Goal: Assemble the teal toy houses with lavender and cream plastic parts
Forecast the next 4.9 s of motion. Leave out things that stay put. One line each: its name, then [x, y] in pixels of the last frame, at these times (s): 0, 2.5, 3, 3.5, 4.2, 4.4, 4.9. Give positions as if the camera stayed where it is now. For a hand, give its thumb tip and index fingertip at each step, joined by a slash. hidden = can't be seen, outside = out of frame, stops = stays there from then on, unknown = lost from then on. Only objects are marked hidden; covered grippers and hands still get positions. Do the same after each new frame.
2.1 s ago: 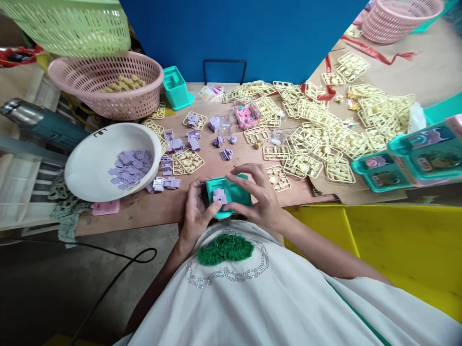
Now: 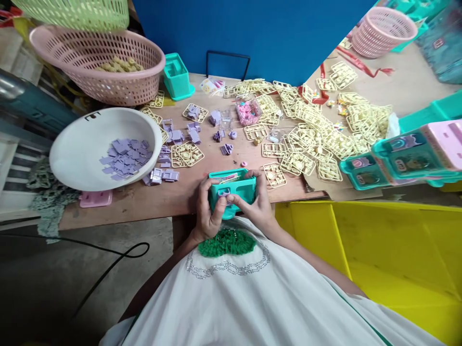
teal toy house: [232, 192] [221, 185] [223, 189] [221, 190] [206, 187] stops
lavender plastic part: [224, 194] [218, 189] [230, 199] [226, 199] [214, 196] [216, 196] [211, 191]
left hand: [222, 197]/[218, 182] [207, 190]/[207, 178] [220, 195]/[226, 195] [218, 195]/[222, 197] [210, 192]/[210, 194] [211, 193]/[210, 195] [205, 188]/[204, 187]
right hand: [226, 193]/[245, 178] [218, 213]/[220, 169] [228, 216]/[231, 173] [221, 212]/[220, 168] [212, 209]/[204, 171] [212, 208]/[204, 171] [208, 207]/[205, 165]

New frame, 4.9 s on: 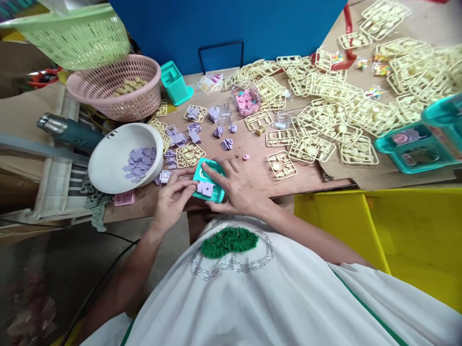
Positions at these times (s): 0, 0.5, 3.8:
teal toy house: [209, 182] [214, 176] [221, 166]
lavender plastic part: [205, 188] [206, 175] hidden
left hand: [197, 186]/[200, 185] [223, 189]/[198, 165] [345, 259]/[348, 242]
right hand: [206, 203]/[199, 164] [205, 179]/[197, 168] unknown

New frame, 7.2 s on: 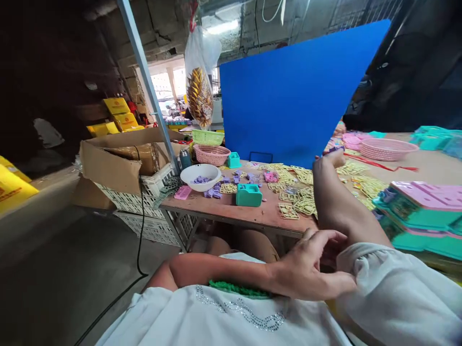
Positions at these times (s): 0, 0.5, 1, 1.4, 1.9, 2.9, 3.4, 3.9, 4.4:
lavender plastic part: [332, 151] [314, 152] [255, 178] [252, 178] [256, 179] [258, 180] [251, 179] [248, 182] [248, 184]
left hand: [361, 291]/[354, 244] [252, 189]/[254, 187] [247, 185]/[245, 186] [244, 186]/[244, 184] [246, 185]/[247, 186] [246, 186]/[246, 183] [250, 197]/[248, 182] stops
right hand: [340, 150]/[331, 148] [313, 146]/[313, 148] [256, 176]/[253, 176] [252, 178]/[250, 176] [256, 176]/[255, 178] [259, 177]/[254, 178] [254, 181]/[250, 173] [248, 185]/[244, 181] [249, 187]/[244, 184]

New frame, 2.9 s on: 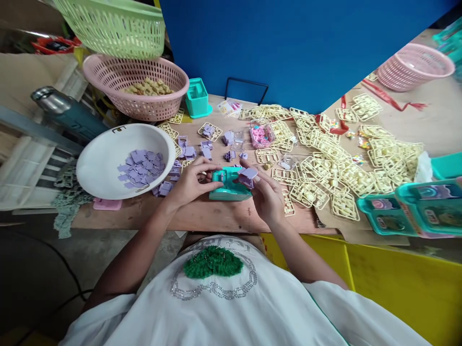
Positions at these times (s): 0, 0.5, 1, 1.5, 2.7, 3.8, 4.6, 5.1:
teal toy house: [230, 185] [233, 191] [232, 192] [233, 191] [236, 198] [237, 201] [238, 196] [238, 196]
lavender plastic part: [248, 176] [236, 182] [229, 183] [227, 185] hidden hidden [232, 189] [234, 190]
left hand: [223, 183]/[223, 171] [232, 205]/[226, 171] [231, 206]/[226, 171] [231, 206]/[227, 172] [223, 211]/[226, 175] [223, 212]/[229, 180] [227, 211]/[230, 174] [230, 211]/[227, 175]
right hand: [251, 175]/[237, 166] [242, 186]/[233, 169] [229, 189]/[220, 180] [231, 194]/[220, 183] [233, 189]/[222, 199] [231, 194]/[220, 199] [236, 200]/[229, 176] [234, 197]/[226, 183]

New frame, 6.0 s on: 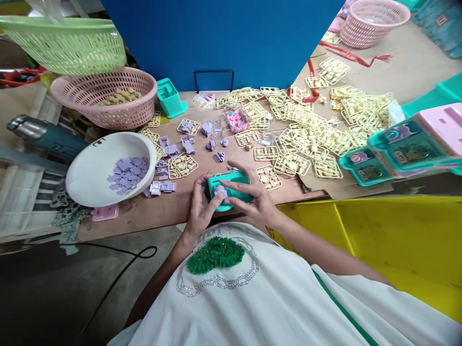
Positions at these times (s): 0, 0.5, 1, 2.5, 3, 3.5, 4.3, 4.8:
teal toy house: [229, 189] [230, 193] [230, 193] [220, 178] [219, 178] [218, 180] [216, 183] [214, 187]
lavender plastic part: [220, 192] [221, 198] [222, 196] [213, 177] [207, 178] [206, 178] [203, 179] [202, 180]
left hand: [220, 195]/[211, 178] [220, 201]/[215, 186] [214, 193]/[214, 183] [226, 189]/[208, 166] [214, 189]/[199, 169] unknown
right hand: [225, 200]/[220, 179] [225, 205]/[238, 160] [224, 196]/[236, 157] [222, 182]/[213, 180] [235, 139]/[228, 137] [235, 165]/[235, 170] [237, 165]/[238, 171] [209, 187]/[202, 166]

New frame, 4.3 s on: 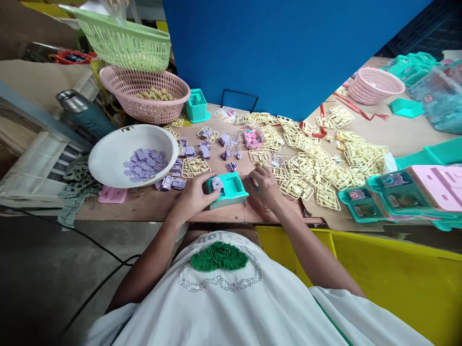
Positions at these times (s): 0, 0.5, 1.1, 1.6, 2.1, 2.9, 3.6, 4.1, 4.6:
lavender plastic part: [217, 184] [217, 184] [217, 185] [220, 185] [222, 184] [245, 164] [241, 172] [250, 169] [249, 170]
right hand: [248, 178]/[247, 184] [224, 191]/[219, 171] [228, 188]/[219, 177] [223, 188]/[221, 180] [221, 191]/[220, 182] [239, 173]/[245, 166] [234, 177]/[239, 177] [245, 173]/[247, 174] [247, 174]/[246, 173]

